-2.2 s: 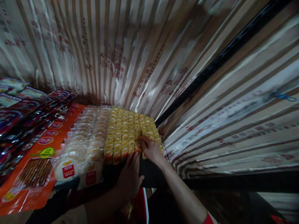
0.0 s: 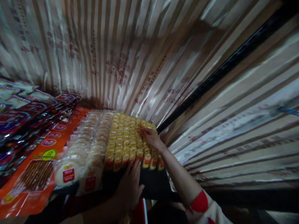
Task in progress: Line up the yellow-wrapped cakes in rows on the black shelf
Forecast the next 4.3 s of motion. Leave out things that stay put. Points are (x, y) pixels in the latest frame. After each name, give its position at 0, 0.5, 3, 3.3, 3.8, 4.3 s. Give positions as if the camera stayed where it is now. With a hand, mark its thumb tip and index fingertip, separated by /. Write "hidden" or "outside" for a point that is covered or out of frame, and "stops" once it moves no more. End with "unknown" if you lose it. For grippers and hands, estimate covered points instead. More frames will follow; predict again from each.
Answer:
right hand: (144, 132)/(139, 131) (141, 129)/(135, 128) (139, 121)/(138, 122) (140, 122)/(139, 122) (140, 123)/(138, 121) (153, 166)/(149, 161)

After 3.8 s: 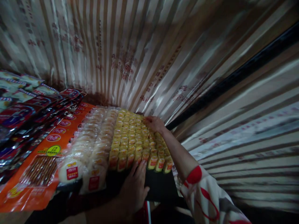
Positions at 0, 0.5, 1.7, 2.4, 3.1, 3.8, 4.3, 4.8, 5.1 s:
left hand: (151, 188)/(148, 168) (149, 188)/(147, 170) (154, 185)/(155, 171) (155, 186)/(155, 171) (156, 185)/(155, 170) stops
right hand: (147, 121)/(144, 119) (161, 170)/(156, 163) (158, 172)/(152, 160) (163, 159)/(158, 151) (161, 152)/(155, 145) (156, 149)/(153, 138) (151, 143)/(154, 132) (150, 140)/(153, 131) (150, 137)/(153, 129)

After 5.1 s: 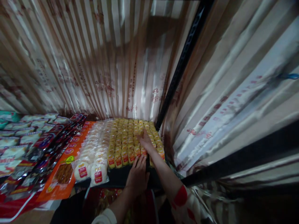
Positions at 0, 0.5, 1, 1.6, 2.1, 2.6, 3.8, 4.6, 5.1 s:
right hand: (138, 135)/(141, 128) (137, 132)/(140, 125) (136, 134)/(139, 127) (137, 132)/(139, 125) (136, 130)/(138, 124) (136, 128)/(138, 122) (135, 126)/(138, 119) (140, 136)/(139, 129) (155, 174)/(150, 164)

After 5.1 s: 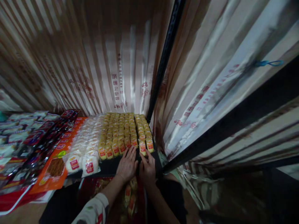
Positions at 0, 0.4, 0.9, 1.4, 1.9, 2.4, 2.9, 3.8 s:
left hand: (138, 161)/(138, 151) (138, 161)/(137, 151) (137, 162)/(137, 153) (136, 162)/(139, 155) (142, 160)/(145, 153) (141, 160)/(144, 151) stops
right hand: (144, 162)/(139, 153) (141, 157)/(140, 147) (142, 156)/(141, 144) (143, 156)/(142, 144) (146, 156)/(144, 145) (143, 150)/(143, 143) (141, 142)/(142, 137) (143, 135)/(141, 131)

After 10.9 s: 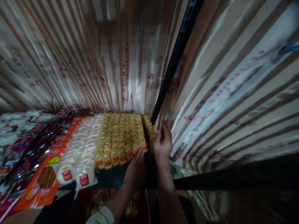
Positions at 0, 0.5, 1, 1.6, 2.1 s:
left hand: (146, 167)/(145, 154) (142, 167)/(145, 156) (142, 167)/(146, 156) (142, 167)/(147, 153) (141, 168)/(150, 158)
right hand: (158, 131)/(160, 125) (155, 155)/(162, 145) (151, 151)/(157, 145) (146, 148)/(154, 140) (153, 147)/(152, 140)

